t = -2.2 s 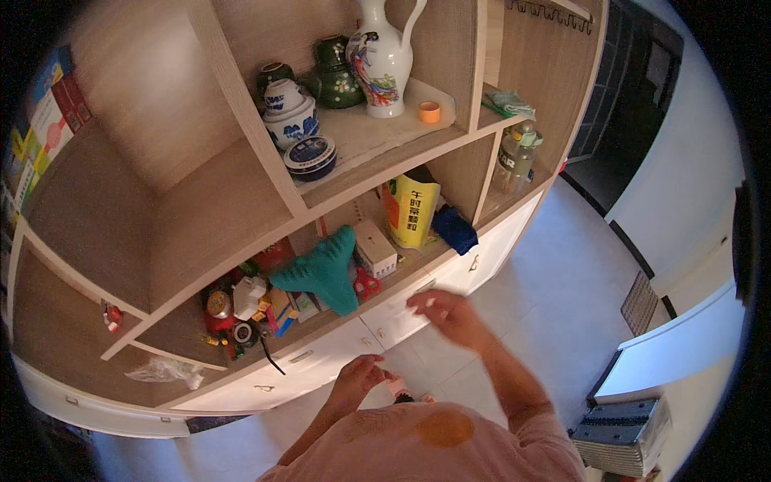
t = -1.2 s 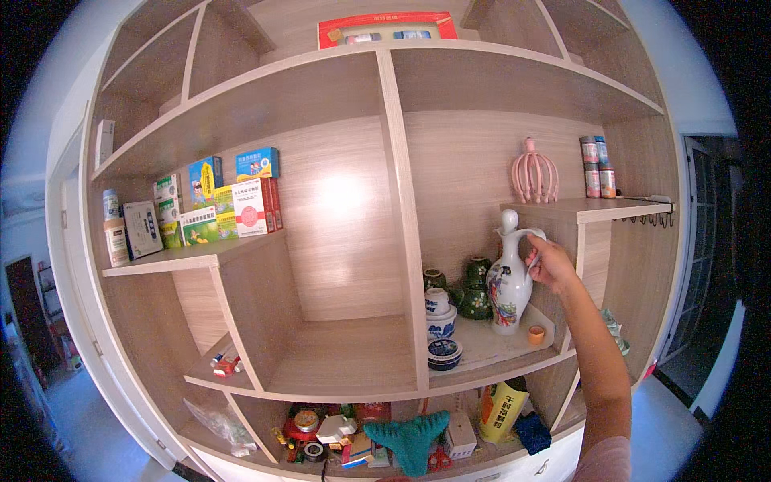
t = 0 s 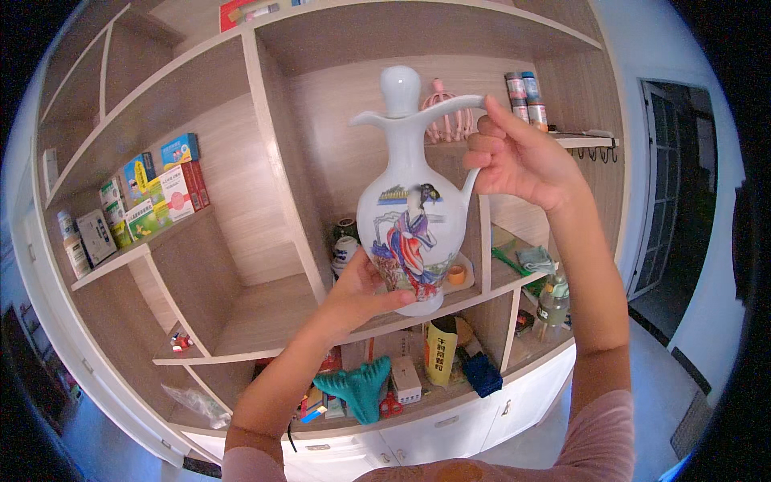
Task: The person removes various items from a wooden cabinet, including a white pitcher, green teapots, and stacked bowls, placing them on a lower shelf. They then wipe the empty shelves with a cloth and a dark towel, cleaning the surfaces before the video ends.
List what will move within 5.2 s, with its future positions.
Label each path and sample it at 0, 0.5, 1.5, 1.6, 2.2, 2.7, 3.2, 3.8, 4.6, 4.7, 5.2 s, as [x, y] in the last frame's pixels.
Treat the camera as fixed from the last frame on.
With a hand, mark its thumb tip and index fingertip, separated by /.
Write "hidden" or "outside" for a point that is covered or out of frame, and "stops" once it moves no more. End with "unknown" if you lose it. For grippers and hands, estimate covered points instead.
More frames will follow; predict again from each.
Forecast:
white painted porcelain pitcher: [412, 217] [343, 257] [282, 449] [291, 463] [246, 279] [259, 274] [259, 273] [255, 275] [254, 277] [256, 272] [254, 251]
left hand: [415, 298]/[395, 242] [362, 347]/[341, 288] [213, 421]/[214, 419] [221, 449]/[217, 444] outside outside outside [267, 310]/[231, 293] [279, 307]/[244, 285] [281, 303]/[245, 282] [280, 270]/[245, 263]
right hand: [495, 96]/[498, 126] [444, 117]/[447, 162] [290, 408]/[311, 431] [304, 418]/[322, 439] [246, 219]/[255, 231] [259, 216]/[268, 225] [264, 230]/[272, 223] [417, 442]/[411, 437] [477, 438]/[473, 433] [474, 438]/[472, 434] [480, 445]/[479, 440]

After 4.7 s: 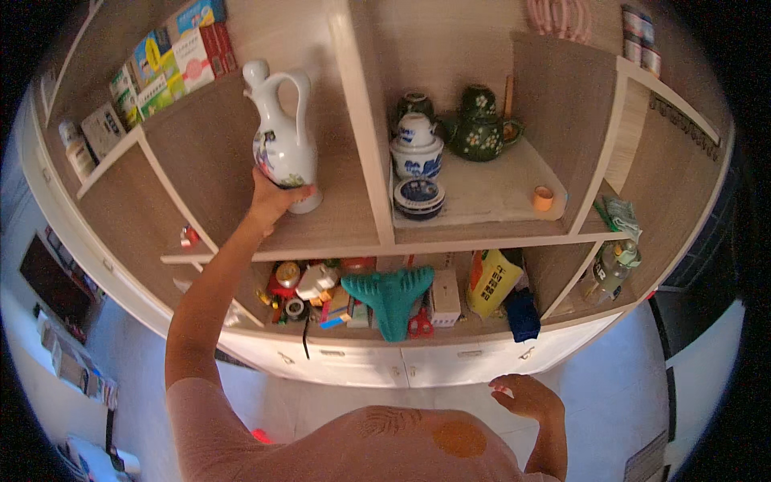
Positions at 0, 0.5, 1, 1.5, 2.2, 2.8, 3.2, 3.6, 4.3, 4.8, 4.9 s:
white painted porcelain pitcher: [284, 149] [284, 122] [289, 123] [286, 123] [292, 133] stops
small orange cup: [542, 198] [542, 198] [542, 198] [542, 198] [542, 198] [540, 200] [563, 205] [587, 210] stops
round blue and white tub: [419, 198] [419, 198] [419, 198] [419, 198] [419, 198] [419, 198] [419, 198] [419, 198] [419, 198] [429, 187] [436, 189]
left hand: [313, 189]/[270, 161] [316, 147]/[274, 138] [318, 147]/[274, 137] [311, 151]/[265, 137] [269, 157]/[258, 141] [201, 299]/[200, 286] [253, 333]/[259, 328] [333, 367]/[341, 360] [319, 376]/[327, 369] [313, 378]/[320, 369] [310, 381]/[316, 372]
right hand: [496, 395]/[493, 388] [498, 402]/[498, 395] [490, 400]/[489, 391] [477, 406]/[479, 398] [502, 375]/[503, 373] [542, 203]/[541, 187] [573, 266]/[573, 245] [590, 211]/[589, 201] [445, 220]/[455, 168] [427, 214]/[440, 163] [432, 171]/[459, 134]

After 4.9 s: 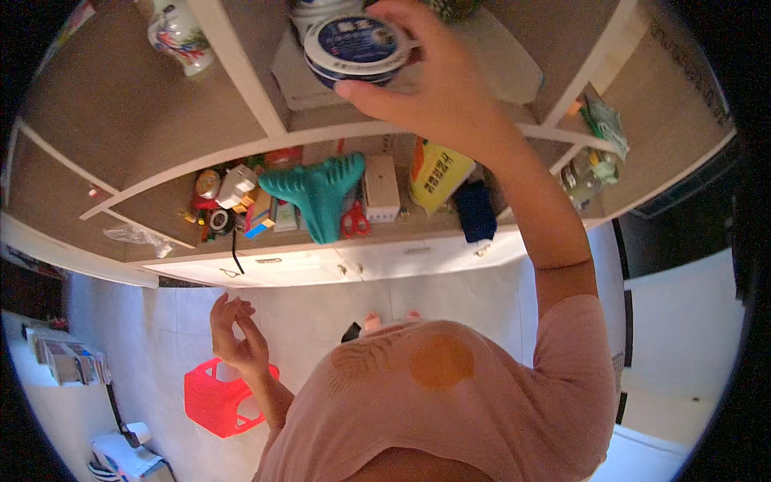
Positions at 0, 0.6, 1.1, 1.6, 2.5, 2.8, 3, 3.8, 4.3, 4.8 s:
round blue and white tub: [357, 48] [451, 236] [450, 222] stops
blue and white jar topped with a matching cup: [320, 12] [320, 12] [320, 12] [320, 12] outside [361, 35] [331, 146] [146, 140] [189, 78] [191, 73]
left hand: [235, 311]/[238, 300] [291, 285]/[302, 277] [298, 295]/[307, 291] [303, 275]/[319, 275] [283, 290]/[295, 290] [306, 266]/[285, 236] [359, 263]/[224, 174] [180, 160]/[120, 116] [203, 95]/[167, 58] [207, 97]/[168, 50]
right hand: [343, 19]/outside [446, 256]/[457, 219] [445, 239]/[460, 205] [449, 256]/[446, 244] [331, 19]/outside [384, 88]/outside [377, 219]/[357, 32] [359, 239]/[324, 177] [425, 102]/[409, 74] outside

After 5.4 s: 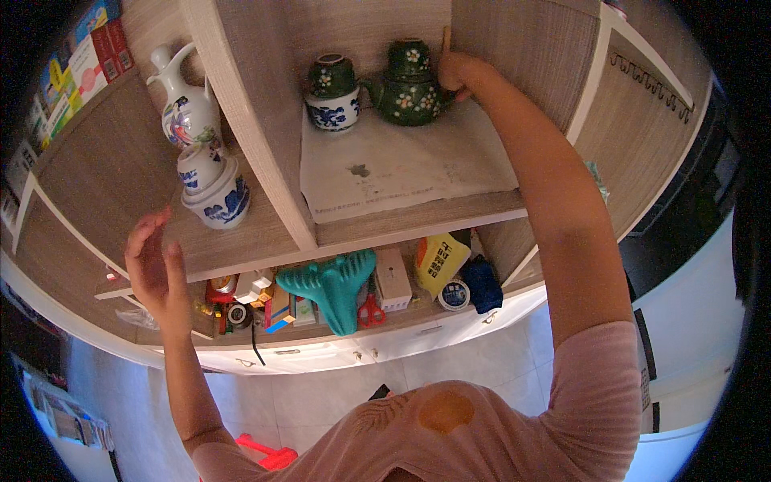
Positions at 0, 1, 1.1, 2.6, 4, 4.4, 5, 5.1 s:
green floral teapot: [410, 96] [389, 108] [389, 108] [448, 331] [143, 258] [154, 241] stops
green floral cup: [408, 57] [394, 66] [393, 66] [477, 346] [74, 264] [78, 256] [130, 204] [131, 202]
left hand: [171, 245]/[151, 221] [207, 330]/[214, 329] [208, 333]/[216, 332] [454, 369]/[365, 184] [66, 269]/[56, 229] [76, 258]/[62, 218] [135, 203]/[121, 158] [135, 205]/[123, 159]
right hand: [441, 80]/[440, 79] [405, 91]/[411, 102] [406, 89]/[411, 100] [526, 316]/[512, 325] [142, 235]/[158, 250] [155, 222]/[168, 238] [183, 280]/[189, 248] [204, 281]/[207, 254]

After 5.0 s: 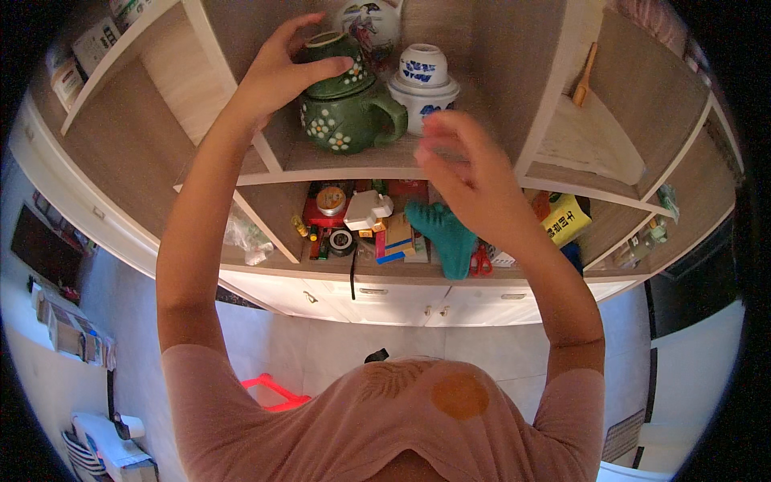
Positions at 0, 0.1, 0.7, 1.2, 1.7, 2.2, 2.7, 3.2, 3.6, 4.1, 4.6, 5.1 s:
green floral cup: [334, 64] [337, 63] [328, 67] [328, 67] [328, 67] [328, 67] [332, 66] [313, 65] [322, 61] stops
blue dragon jar topped with a green cup: [512, 61] [512, 61] [512, 61] [512, 61] [510, 60] [507, 59] [530, 51] [575, 88] [633, 171] [491, 148] [474, 118] [475, 108]
left hand: [348, 64]/[324, 20] [350, 66]/[325, 22] [291, 53]/[272, 25] [265, 145]/[276, 135] [269, 167]/[277, 159] [326, 176]/[315, 155] [401, 131]/[355, 117] [325, 136]/[303, 123] [327, 127]/[307, 113] [428, 151]/[444, 128] [418, 156]/[422, 139] [439, 163]/[431, 127]
right hand: [424, 155]/[432, 128] [470, 162]/[471, 139] [543, 79]/[558, 54] [509, 41]/[504, 36] [506, 38]/[506, 35] [496, 60]/[513, 27] [505, 61]/[525, 34] [586, 101]/[591, 56] [653, 212]/[653, 117] [495, 204]/[525, 75] [461, 144]/[509, 67] [449, 127]/[510, 60]

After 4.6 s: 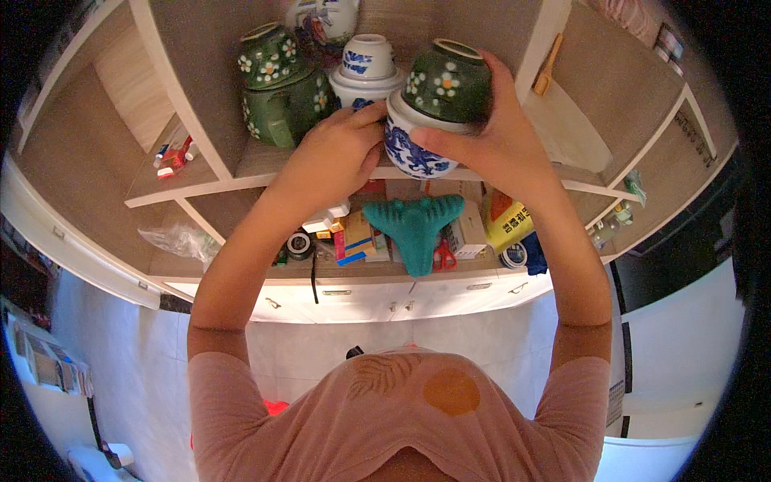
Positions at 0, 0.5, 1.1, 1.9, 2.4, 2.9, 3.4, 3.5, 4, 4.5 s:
blue and white jar topped with a matching cup: [366, 75] [366, 75] [374, 72] [376, 65] stops
blue dragon jar topped with a green cup: [435, 111] [437, 100] [432, 95] [430, 100] [443, 91] stops
wooden tea brush: [548, 65] [548, 65] [548, 65] [548, 65] [548, 65] [548, 65] [548, 65] [548, 65] [560, 52] [494, 212]
left hand: [375, 153]/[378, 135] [397, 160]/[388, 122] [414, 146]/[391, 99] [378, 127]/[387, 103] [367, 176]/[367, 154] [505, 277]/[527, 263] [552, 62]/[545, 54] [540, 61]/[532, 52] [567, 57]/[555, 53] [527, 222]/[521, 202]
right hand: [421, 139]/[473, 57] [408, 121]/[476, 50] [411, 124]/[476, 46] [430, 139]/[469, 63] [449, 192]/[487, 117] [533, 260]/[531, 250] [548, 309]/[541, 304] [553, 309]/[547, 304] [561, 311]/[555, 306] [559, 285]/[554, 278]

